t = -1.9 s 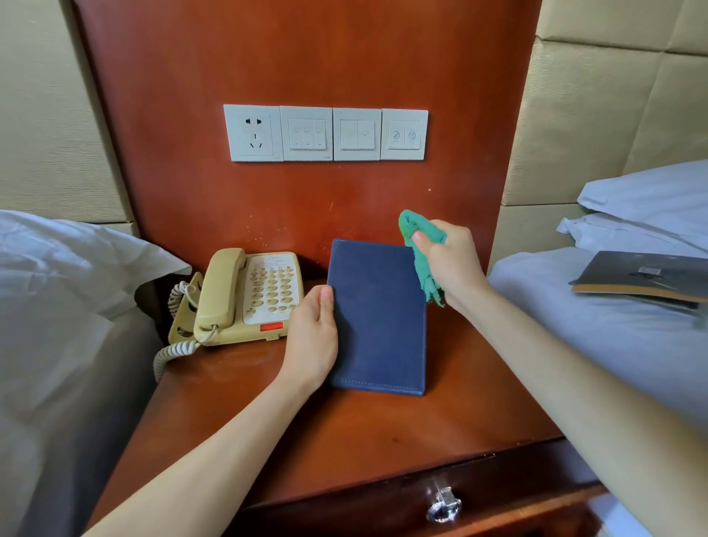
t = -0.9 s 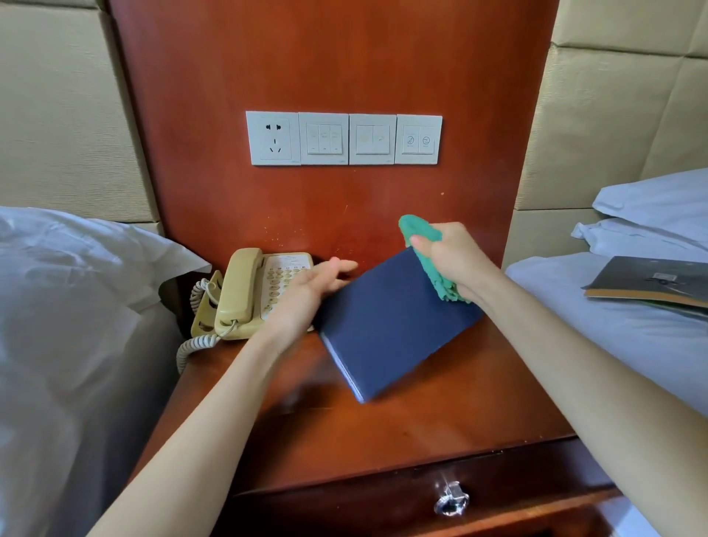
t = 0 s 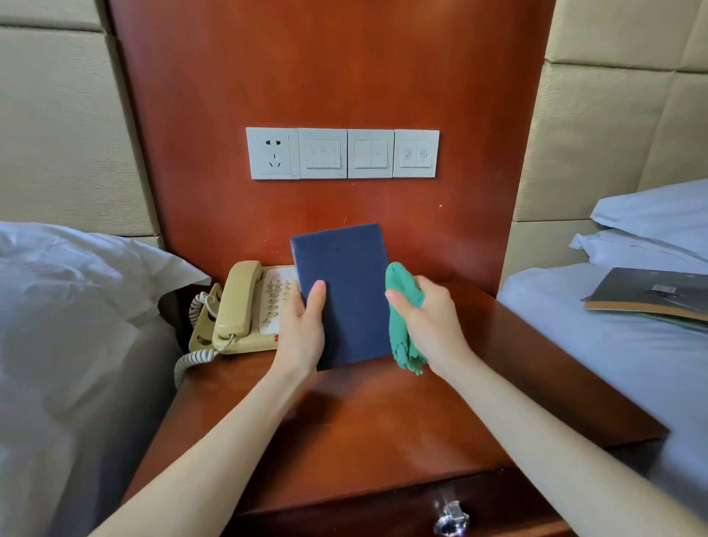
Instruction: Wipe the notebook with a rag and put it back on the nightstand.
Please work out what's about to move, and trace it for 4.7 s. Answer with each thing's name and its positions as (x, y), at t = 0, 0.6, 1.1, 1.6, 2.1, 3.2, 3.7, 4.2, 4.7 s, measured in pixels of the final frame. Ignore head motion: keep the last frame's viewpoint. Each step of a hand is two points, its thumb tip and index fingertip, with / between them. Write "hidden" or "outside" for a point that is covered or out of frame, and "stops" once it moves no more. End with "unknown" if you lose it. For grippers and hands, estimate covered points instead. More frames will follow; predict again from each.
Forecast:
dark blue notebook: (345, 295) (390, 323) (387, 336) (392, 336) (386, 331) (345, 294) (354, 265) (383, 310) (349, 293)
green rag: (403, 319) (428, 262) (378, 256) (415, 285) (433, 307) (407, 358) (424, 322) (453, 300) (425, 332)
left hand: (318, 279)/(326, 276) (367, 298)/(375, 296) (368, 297)/(376, 299) (370, 297)/(376, 306) (366, 295)/(368, 310) (313, 274)/(326, 274) (341, 283)/(341, 267) (346, 284)/(348, 285) (309, 276)/(314, 281)
right hand: (388, 290)/(391, 292) (406, 235)/(400, 232) (368, 250)/(351, 231) (361, 221)/(376, 251) (378, 232)/(382, 252) (395, 299)/(399, 325) (428, 274)/(418, 283) (442, 251)/(434, 259) (420, 279)/(412, 282)

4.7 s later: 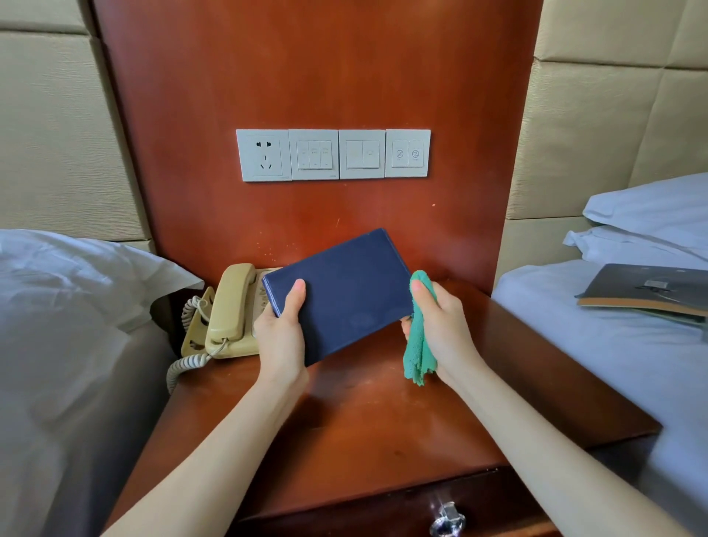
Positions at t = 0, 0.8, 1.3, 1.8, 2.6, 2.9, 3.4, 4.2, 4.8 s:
dark blue notebook: (341, 295) (392, 263) (355, 312) (326, 300) (270, 287) (263, 281) (319, 268) (355, 302) (348, 320)
green rag: (418, 332) (465, 256) (403, 289) (396, 337) (458, 332) (333, 362) (467, 368) (479, 385) (479, 385)
left hand: (301, 279)/(306, 283) (360, 302)/(366, 290) (316, 269)/(339, 268) (278, 270)/(300, 274) (235, 287)/(239, 284) (222, 289)/(226, 277) (284, 276)/(296, 260) (282, 299)/(294, 270) (280, 302)/(294, 291)
right hand: (413, 279)/(405, 282) (455, 203)/(447, 201) (395, 238)/(389, 241) (369, 297)/(369, 285) (460, 332)/(460, 317) (336, 363)/(326, 342) (463, 378)/(445, 360) (387, 309)/(391, 288) (388, 306)/(387, 295)

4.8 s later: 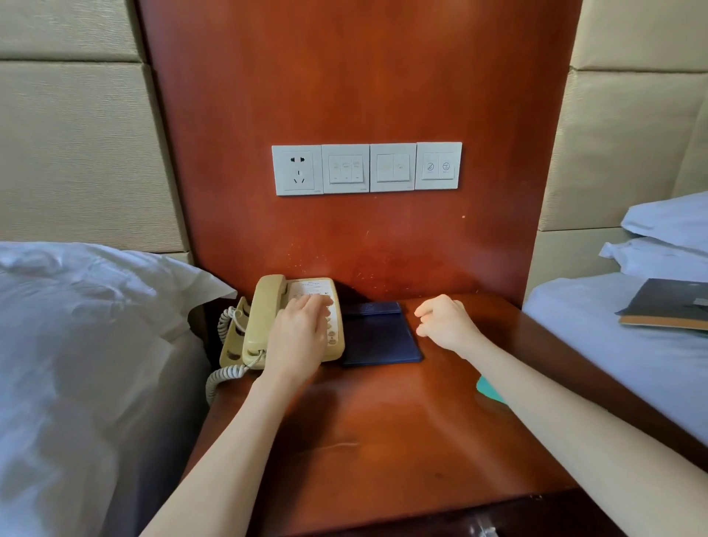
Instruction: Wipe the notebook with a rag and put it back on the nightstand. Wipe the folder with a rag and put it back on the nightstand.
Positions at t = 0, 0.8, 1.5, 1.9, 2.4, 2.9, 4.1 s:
green rag: (490, 390) (490, 390) (490, 390) (490, 390) (490, 390) (490, 390) (466, 336)
gray and orange folder: (671, 303) (671, 303) outside (675, 264) (491, 257) (399, 301) (417, 395)
left hand: (315, 315)/(328, 304) (527, 291)/(550, 298) (629, 308)/(632, 309) (582, 281)/(586, 283) (430, 277)/(442, 260) (358, 323)/(357, 293) (372, 382)/(386, 358)
right hand: (420, 320)/(418, 309) outside/(700, 292) outside outside (562, 281)/(558, 265) (459, 319)/(461, 307) (455, 336)/(443, 323)

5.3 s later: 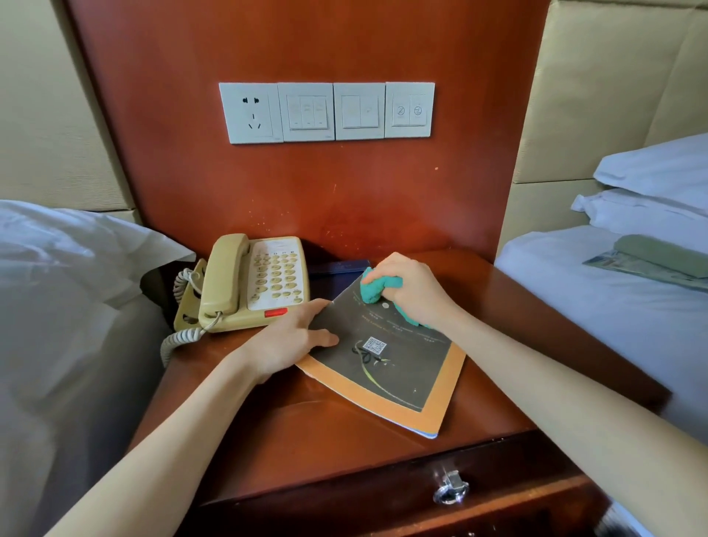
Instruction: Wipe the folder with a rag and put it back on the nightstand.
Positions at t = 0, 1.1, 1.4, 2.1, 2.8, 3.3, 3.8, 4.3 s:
green rag: (385, 292) (356, 315) (388, 385) (398, 306) (341, 368) (411, 390) (391, 306) (393, 313)
left hand: (337, 338)/(351, 314) (322, 319)/(324, 342) (321, 316)/(330, 335) (327, 316)/(338, 342) (321, 310)/(336, 330) (325, 331)/(333, 341) stops
right hand: (390, 291)/(366, 284) (366, 316)/(340, 300) (401, 380)/(362, 386) (404, 297)/(374, 291) (353, 367)/(316, 361) (421, 390)/(382, 398) (394, 306)/(378, 288) (408, 318)/(373, 302)

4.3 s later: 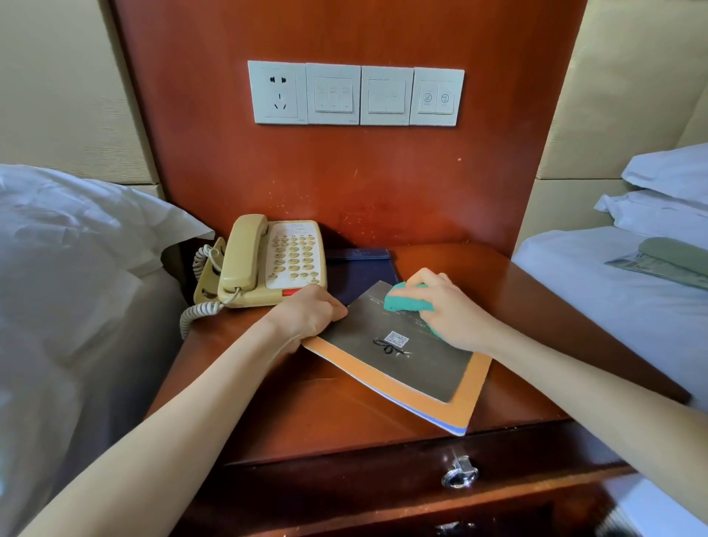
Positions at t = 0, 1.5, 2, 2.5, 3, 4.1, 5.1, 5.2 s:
green rag: (408, 301) (467, 396) (525, 321) (513, 352) (414, 278) (454, 273) (434, 353) (450, 325)
gray and orange folder: (400, 349) (325, 233) (426, 284) (389, 301) (414, 328) (418, 314) (379, 300) (381, 295)
left hand: (342, 313)/(349, 321) (285, 261)/(289, 246) (349, 294)/(354, 285) (293, 250)/(339, 251) (374, 290)/(382, 271) (371, 276)/(383, 255) (336, 270)/(343, 250) (349, 272)/(352, 254)
right hand: (423, 306)/(389, 289) (479, 391)/(433, 397) (506, 254)/(487, 279) (466, 297)/(447, 292) (408, 284)/(399, 264) (450, 268)/(440, 255) (432, 358)/(406, 344) (445, 324)/(426, 305)

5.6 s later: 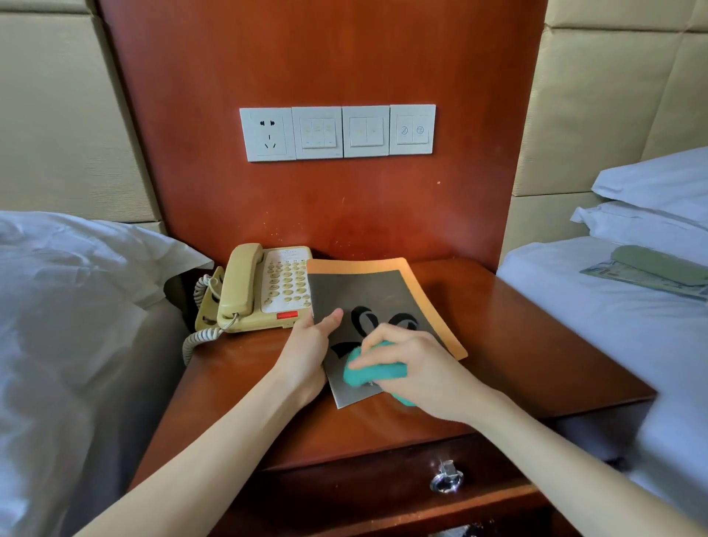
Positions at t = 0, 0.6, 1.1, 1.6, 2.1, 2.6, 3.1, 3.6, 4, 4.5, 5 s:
green rag: (374, 371) (359, 384) (430, 318) (326, 321) (387, 367) (427, 269) (412, 340) (345, 359) (386, 311) (449, 313) (482, 346)
gray and orange folder: (376, 324) (375, 321) (378, 328) (383, 330) (358, 318) (376, 332) (335, 307) (313, 293) (319, 290) (318, 246) (384, 297)
left hand: (343, 310)/(354, 299) (321, 298)/(343, 297) (311, 286)/(343, 296) (290, 291)/(325, 305) (298, 289)/(322, 292) (315, 283)/(331, 286) (275, 280)/(290, 275) (267, 303)/(277, 299) (273, 302)/(283, 296) (299, 274)/(296, 249) (350, 303)/(338, 247)
right hand: (372, 374)/(348, 363) (359, 388)/(331, 380) (422, 301)/(411, 288) (320, 321)/(303, 298) (391, 374)/(365, 362) (433, 272)/(419, 256) (409, 351)/(390, 324) (337, 365)/(323, 339) (382, 304)/(369, 280) (437, 282)/(433, 251) (437, 295)/(423, 270)

